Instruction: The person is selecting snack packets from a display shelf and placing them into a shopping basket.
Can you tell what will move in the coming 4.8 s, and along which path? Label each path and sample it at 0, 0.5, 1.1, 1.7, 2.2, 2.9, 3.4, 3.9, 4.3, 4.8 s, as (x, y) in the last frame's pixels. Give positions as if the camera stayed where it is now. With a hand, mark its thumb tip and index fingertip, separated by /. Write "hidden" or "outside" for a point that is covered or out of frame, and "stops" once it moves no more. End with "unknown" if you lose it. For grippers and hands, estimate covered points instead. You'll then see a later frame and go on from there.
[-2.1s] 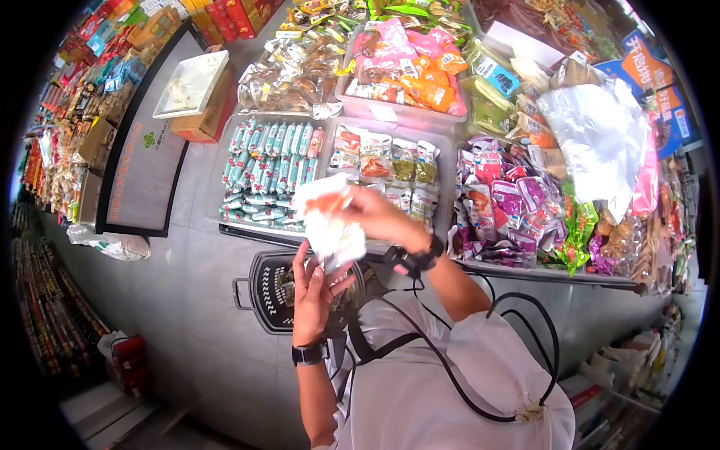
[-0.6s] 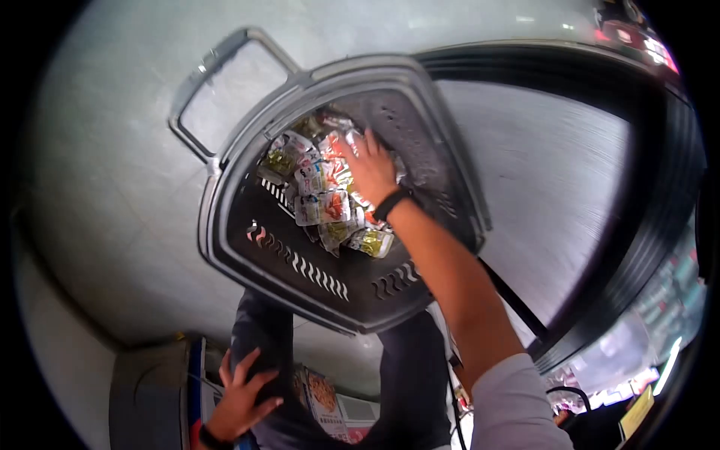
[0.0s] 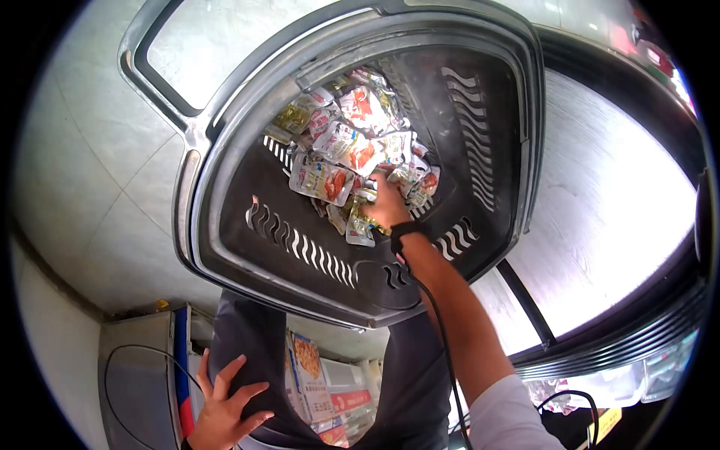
bunch of gold and red snack packets: hidden (351, 179) (331, 227) (309, 190) (289, 162) hidden hidden hidden hidden hidden
left hand: (271, 418)/(262, 391) (285, 416)/(273, 387) (287, 409)/(276, 378) (298, 410)/(286, 382) (297, 410)/(285, 377) outside/(372, 443) unknown
right hand: (366, 197)/(377, 171) (344, 161)/(366, 119) (323, 192)/(318, 198) (313, 149)/(301, 151) (322, 111)/(294, 120) unknown

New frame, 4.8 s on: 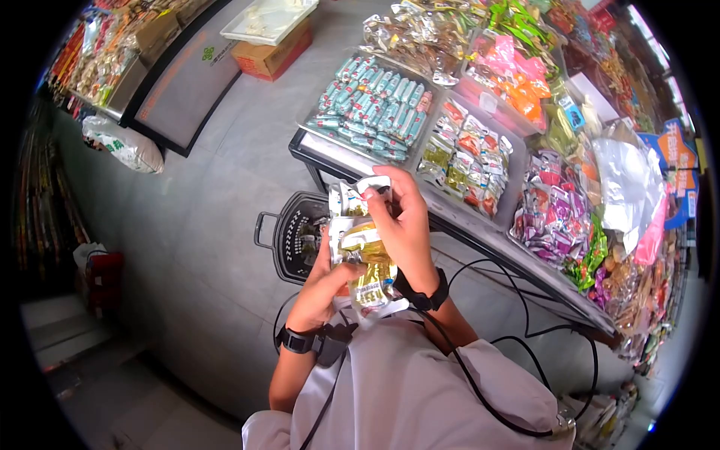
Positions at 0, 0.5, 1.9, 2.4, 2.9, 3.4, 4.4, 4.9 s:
bunch of gold and red snack packets: (362, 247) (351, 242) (442, 211) (436, 222) (433, 227) (454, 211) (452, 220) (454, 215)
white and orange snack packet: hidden hidden hidden (529, 166) (509, 154) stops
left hand: (357, 265)/(342, 221) (333, 245)/(356, 229) (403, 210)/(415, 199) (421, 209)/(425, 204) (419, 204)/(425, 203) (429, 214)/(426, 210) (445, 198)/(448, 198) (438, 207)/(435, 204)
right hand: (365, 195)/(374, 167) (359, 255)/(374, 164) (473, 180)/(460, 173) (546, 159)/(541, 155) (501, 156)/(506, 148) (492, 187)/(487, 182) (501, 184)/(499, 180) (483, 197)/(473, 197)

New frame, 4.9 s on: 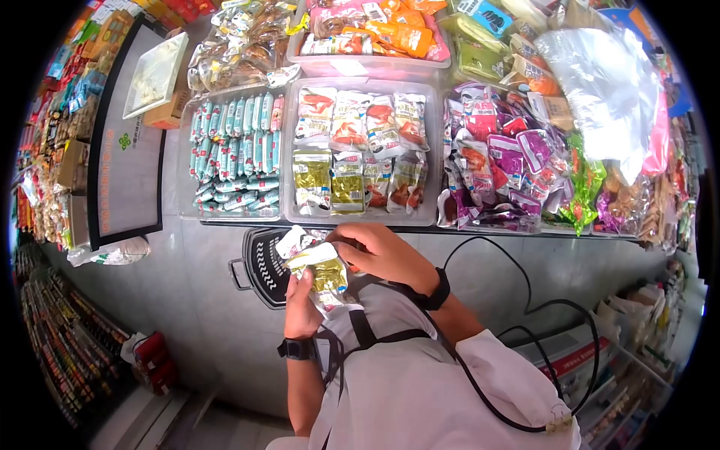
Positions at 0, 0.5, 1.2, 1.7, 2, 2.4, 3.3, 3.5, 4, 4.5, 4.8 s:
bunch of gold and red snack packets: (321, 272) (329, 278) (329, 280) (317, 271) (337, 208) (343, 174) hidden hidden hidden (352, 180) (352, 180)
white and orange snack packet: hidden (362, 203) (370, 179) (373, 185) (373, 185) (373, 185) (373, 185) (373, 185) (373, 185) (373, 185) hidden
silver and red snack packet: hidden hidden hidden hidden hidden hidden (317, 261) (326, 258) (297, 277) (271, 280) (309, 186)
gold and silver snack packet: hidden hidden hidden hidden hidden hidden hidden hidden hidden (289, 260) (403, 165)
left hand: (303, 267)/(313, 250) (309, 263)/(322, 248) (312, 264)/(330, 250) (300, 262)/(307, 245) (288, 264)/(304, 243) (268, 285)/(282, 264) (315, 351)/(302, 338) (311, 353)/(302, 344) (308, 341)/(297, 330) (268, 291)/(266, 279) (307, 202)/(293, 192)
right hand: (340, 245)/(335, 243) (384, 197)/(381, 193) (395, 190)/(392, 176) (327, 251)/(333, 239) (347, 191)/(353, 183) (337, 206)/(329, 192) (326, 257)/(337, 253) (321, 258)/(337, 246) (294, 274)/(298, 266) (283, 276)/(284, 248) (399, 169)/(394, 153)

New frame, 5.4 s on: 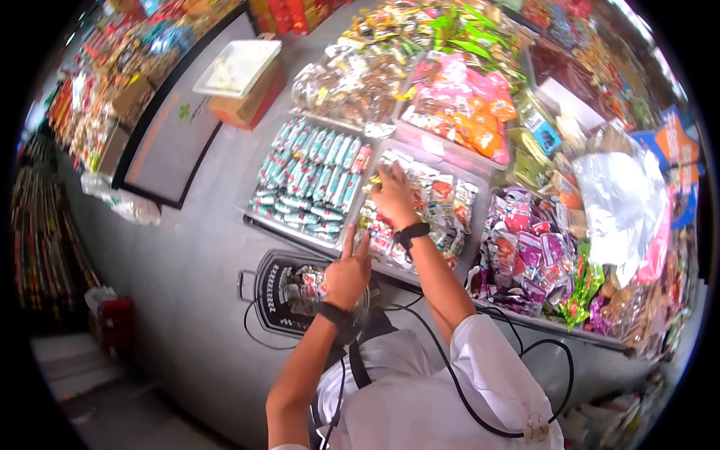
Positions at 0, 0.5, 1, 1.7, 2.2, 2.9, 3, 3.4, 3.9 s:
bunch of gold and white snack packets: hidden hidden hidden hidden hidden (335, 287) (338, 288) (331, 291) (273, 284)
left hand: (367, 257)/(365, 232) (373, 275)/(377, 248) (326, 300)/(325, 278) (300, 367)/(301, 360) (296, 368)/(289, 363) (297, 369)/(287, 360) (295, 365)/(287, 359) (301, 366)/(292, 356) (210, 318)/(209, 311)
right hand: (376, 183)/(382, 163) (395, 192)/(398, 175) (366, 229)/(364, 209) (288, 303)/(290, 303) (334, 290)/(318, 279) (337, 291)/(327, 275) (337, 289)/(329, 276) (325, 285)/(327, 282) (265, 289)/(264, 284)

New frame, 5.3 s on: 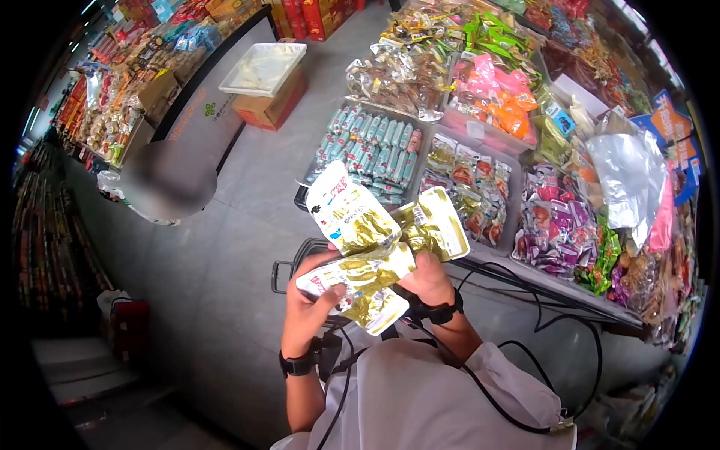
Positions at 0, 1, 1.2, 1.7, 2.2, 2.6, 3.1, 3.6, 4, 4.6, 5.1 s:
bunch of gold and white snack packets: (374, 247) (345, 249) (348, 259) (341, 277) (310, 283) (310, 283) (316, 290) (332, 288) (388, 262) (426, 230) (424, 225)
gold and white snack packet: hidden hidden hidden hidden hidden hidden hidden hidden hidden (478, 183) (479, 157)
left hand: (344, 282)/(339, 252) (292, 272)/(291, 257) (277, 283)/(300, 261) (303, 291)/(299, 270) (304, 290)/(279, 269) (296, 295)/(300, 269) (287, 302)/(300, 275) (308, 286)/(317, 270) (387, 266)/(377, 245) (421, 221)/(410, 217) (417, 213)/(404, 211)
right hand: (417, 253)/(377, 210) (364, 266)/(356, 241) (364, 267)/(357, 241) (349, 287)/(342, 254) (332, 294)/(336, 258) (306, 297)/(320, 244) (341, 256)/(347, 261) (358, 263)/(356, 252) (391, 253)/(401, 224) (479, 188)/(470, 189) (478, 164)/(488, 152)

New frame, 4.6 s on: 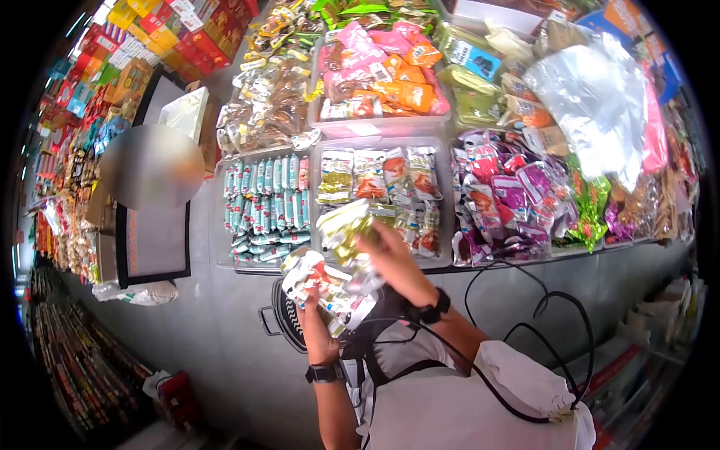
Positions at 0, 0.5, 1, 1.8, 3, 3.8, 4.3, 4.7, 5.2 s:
bunch of gold and white snack packets: (326, 290) (318, 292) (354, 255) (376, 199) hidden hidden hidden hidden hidden
gold and white snack packet: (349, 236) (367, 172) (373, 162) (373, 162) (373, 162) hidden hidden hidden hidden
white and red snack packet: hidden hidden (401, 185) (397, 167) (397, 167) hidden hidden hidden hidden
left hand: (312, 290)/(309, 279) (299, 290)/(296, 281) (346, 245)/(344, 238) (368, 229)/(356, 210) (414, 251)/(414, 235) (372, 373)/(360, 371) (339, 376)/(328, 374) stops
right hand: (356, 237)/(355, 232) (373, 177)/(383, 154) (405, 181)/(407, 173) (407, 194)/(410, 186) (438, 204)/(428, 201) (354, 313)/(359, 307) (352, 296)/(344, 278) stops

